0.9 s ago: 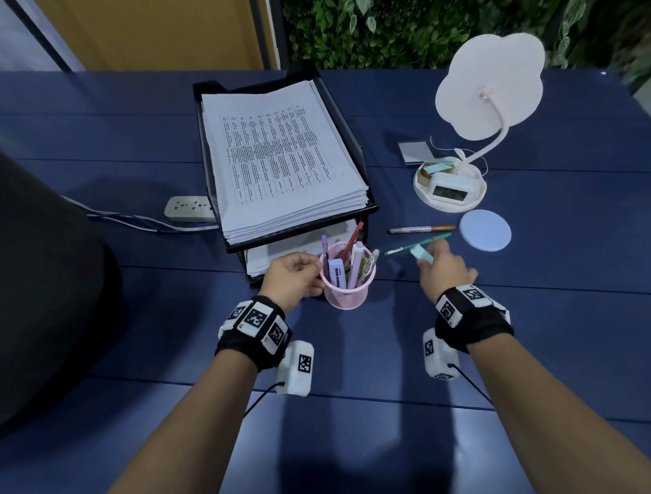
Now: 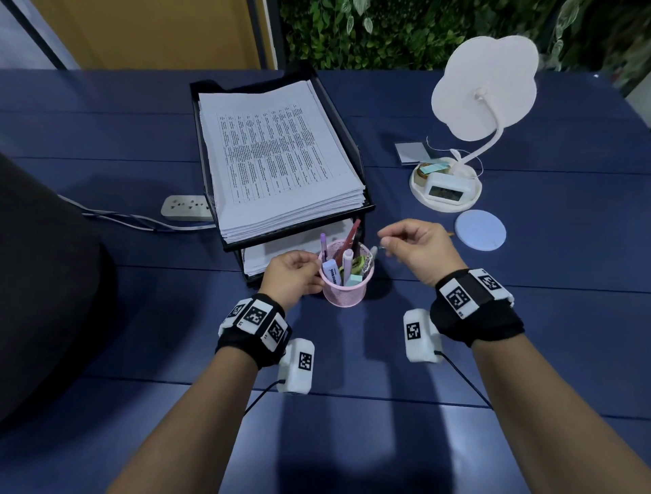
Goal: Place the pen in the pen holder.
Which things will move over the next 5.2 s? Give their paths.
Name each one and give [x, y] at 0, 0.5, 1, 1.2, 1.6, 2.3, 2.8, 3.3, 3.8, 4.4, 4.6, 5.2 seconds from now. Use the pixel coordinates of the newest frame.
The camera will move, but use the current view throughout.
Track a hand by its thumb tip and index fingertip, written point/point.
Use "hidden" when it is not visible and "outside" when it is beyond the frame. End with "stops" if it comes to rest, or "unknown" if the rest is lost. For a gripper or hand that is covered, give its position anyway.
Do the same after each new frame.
pink pen holder: [346, 282] [346, 281] [346, 280] [347, 281] [341, 291] stops
orange and silver pen: [414, 233] [412, 235] [405, 253] [396, 268] [387, 303] [404, 218] [359, 257] [363, 270] [363, 270] [363, 270] hidden hidden
green pen: [409, 243] [406, 243] [399, 255] [393, 271] [393, 319] [385, 306] [385, 306] [385, 306] [389, 307] [389, 220] [362, 250] [352, 272]
left hand: [320, 260]/[321, 262] [318, 258]/[321, 261] [320, 256]/[321, 259] [323, 259]/[324, 256] [316, 272]/[317, 265] [318, 275]/[317, 271] stops
right hand: [382, 241]/[378, 235] [423, 248]/[413, 236] [413, 263]/[409, 256] [403, 280]/[405, 273] [381, 312]/[391, 303] [412, 207]/[417, 202] [357, 253]/[359, 251] [377, 257]/[372, 252] [391, 313]/[396, 312] [387, 217]/[389, 211] [359, 241]/[357, 241] [347, 257]/[346, 264]

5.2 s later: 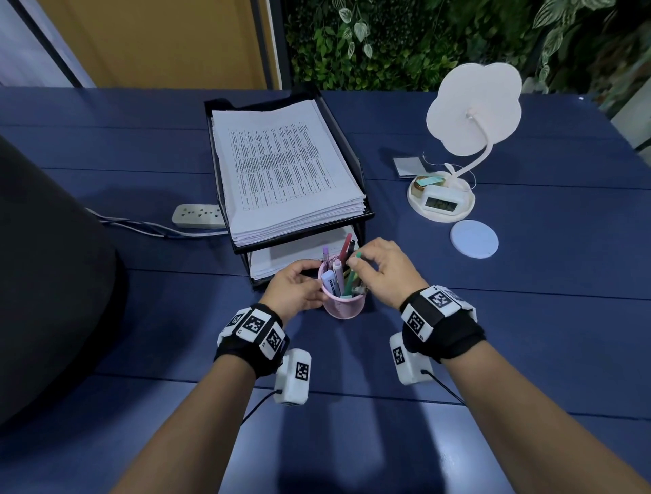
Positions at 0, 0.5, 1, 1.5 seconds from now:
pink pen holder: [344, 295] [345, 295] [354, 292] [391, 262]
left hand: [324, 279]/[325, 267] [323, 280]/[326, 267] [327, 280]/[330, 272] [336, 347]/[325, 287]
right hand: [349, 260]/[348, 266] [361, 259]/[353, 250] [368, 300]/[367, 289] [398, 266]/[404, 258]

